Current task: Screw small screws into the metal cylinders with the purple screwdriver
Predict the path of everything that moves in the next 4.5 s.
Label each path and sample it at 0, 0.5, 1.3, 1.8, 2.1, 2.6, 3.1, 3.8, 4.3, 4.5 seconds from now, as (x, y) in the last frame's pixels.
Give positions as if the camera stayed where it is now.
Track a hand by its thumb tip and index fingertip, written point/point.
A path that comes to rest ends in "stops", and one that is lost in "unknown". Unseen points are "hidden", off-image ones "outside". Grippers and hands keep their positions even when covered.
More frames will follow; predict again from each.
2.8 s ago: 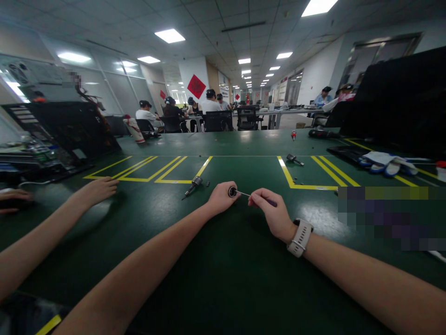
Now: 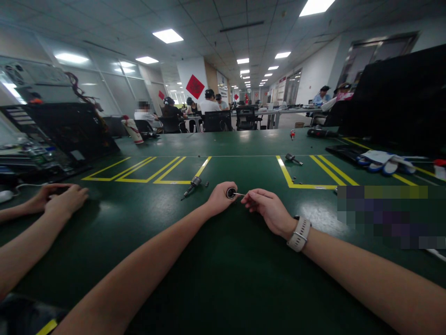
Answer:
purple screwdriver: (249, 195) (251, 196) (251, 200) (255, 199) (255, 198) (257, 199) (259, 197) stops

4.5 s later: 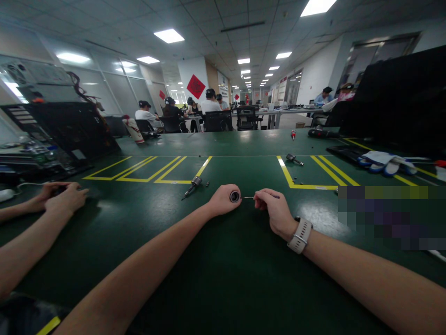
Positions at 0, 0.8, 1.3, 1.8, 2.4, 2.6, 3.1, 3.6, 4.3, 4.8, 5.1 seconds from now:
purple screwdriver: (261, 197) (265, 194) (265, 194) (262, 194) (261, 194) (262, 194) (264, 192) (264, 192) (261, 194) (262, 185) (296, 162)
metal cylinder with shaft: (234, 196) (228, 187) (232, 188) (230, 186) (233, 188) (235, 190) (239, 197) (237, 199) (211, 205) hidden hidden
left hand: (241, 201)/(240, 200) (244, 190)/(233, 191) (246, 192)/(234, 192) (244, 191)/(234, 189) (245, 195)/(239, 190) (246, 198)/(241, 191) (251, 206)/(245, 201) (241, 202)/(239, 205) (216, 205)/(216, 208) (219, 204)/(214, 207) (221, 205)/(216, 205)
right hand: (256, 193)/(255, 200) (264, 188)/(267, 197) (263, 188)/(265, 197) (260, 189)/(260, 195) (258, 189)/(258, 195) (259, 190)/(259, 195) (262, 188)/(261, 193) (260, 189)/(261, 194) (258, 189)/(258, 195) (258, 183)/(259, 186) (293, 153)/(289, 157)

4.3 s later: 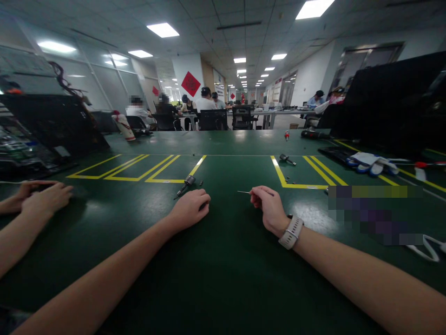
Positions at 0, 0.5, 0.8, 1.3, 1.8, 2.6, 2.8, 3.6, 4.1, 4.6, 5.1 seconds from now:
purple screwdriver: (254, 194) (255, 184) (289, 162) (294, 160) (289, 164) (250, 200) (251, 201) (272, 190) (275, 192) (272, 194) (271, 193)
metal cylinder with shaft: (203, 205) hidden hidden hidden (194, 202) stops
metal cylinder with shaft: (286, 159) (286, 159) (286, 159) (286, 159) (275, 161) (231, 200) (229, 197) (223, 189) (230, 195) (230, 194) (232, 197)
left hand: (209, 205)/(209, 208) (212, 204)/(207, 207) (214, 204)/(209, 205) (219, 206)/(218, 204) (241, 220)/(239, 221) (236, 207)/(236, 189) (235, 209)/(236, 194) (226, 189)/(227, 185) (232, 207)/(234, 187) (235, 203)/(234, 187) (236, 205)/(235, 188)
right hand: (252, 189)/(251, 195) (251, 183)/(252, 186) (286, 154)/(283, 157) (290, 159)/(293, 157) (282, 165)/(282, 167) (241, 202)/(243, 207) (242, 202)/(241, 206) (267, 177)/(265, 191) (269, 179)/(268, 196) (259, 187)/(264, 205) (270, 179)/(267, 193)

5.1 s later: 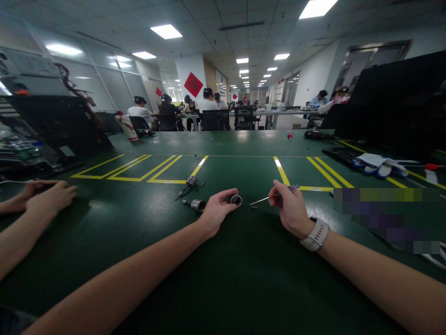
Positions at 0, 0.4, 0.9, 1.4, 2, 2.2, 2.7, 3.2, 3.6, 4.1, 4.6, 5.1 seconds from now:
purple screwdriver: (275, 195) (265, 208) (258, 219) (258, 219) (277, 197) (276, 197) (275, 203) (260, 217) (256, 219) (255, 225) (256, 225) (275, 199)
metal cylinder with shaft: (235, 200) (235, 201) (234, 203) (233, 204) (232, 202) (232, 202) (233, 200) (235, 200) (234, 202) (233, 202) (232, 203) (226, 196)
left hand: (238, 207)/(238, 190) (238, 207)/(238, 191) (238, 205)/(237, 194) (238, 205)/(237, 195) (236, 202)/(234, 194) (235, 203)/(234, 193) (234, 202)/(231, 193) (237, 203)/(236, 192) (238, 202)/(237, 195) (238, 202)/(237, 194) (237, 200)/(237, 194) (229, 196)/(228, 187)
right hand: (274, 181)/(271, 196) (254, 204)/(253, 212) (248, 216)/(247, 223) (248, 217)/(247, 223) (270, 186)/(272, 201) (269, 188)/(271, 203) (267, 192)/(270, 207) (250, 218)/(249, 221) (247, 221)/(246, 222) (244, 225)/(244, 225) (246, 226)/(245, 228) (268, 188)/(270, 204)

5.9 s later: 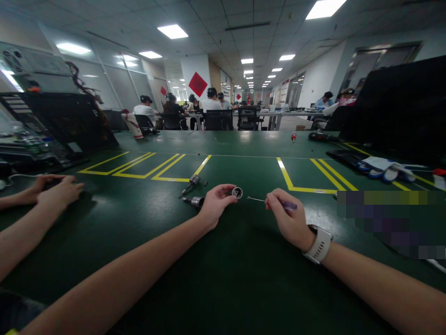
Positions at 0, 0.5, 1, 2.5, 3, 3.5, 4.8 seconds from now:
purple screwdriver: (276, 203) (263, 215) (261, 218) (259, 222) (258, 223) (257, 223) (263, 211)
metal cylinder with shaft: (236, 193) (240, 197) (238, 203) (237, 201) (237, 200) (237, 201) (234, 204)
left hand: (239, 198)/(236, 188) (242, 200)/(243, 190) (241, 201)/(244, 194) (240, 199)/(242, 192) (241, 200)/(242, 192) (240, 199)/(241, 192) (242, 205)/(237, 207)
right hand: (268, 196)/(268, 208) (254, 214)/(252, 218) (251, 219)/(249, 222) (249, 221)/(246, 224) (249, 221)/(246, 224) (248, 221)/(246, 224) (252, 206)/(251, 217)

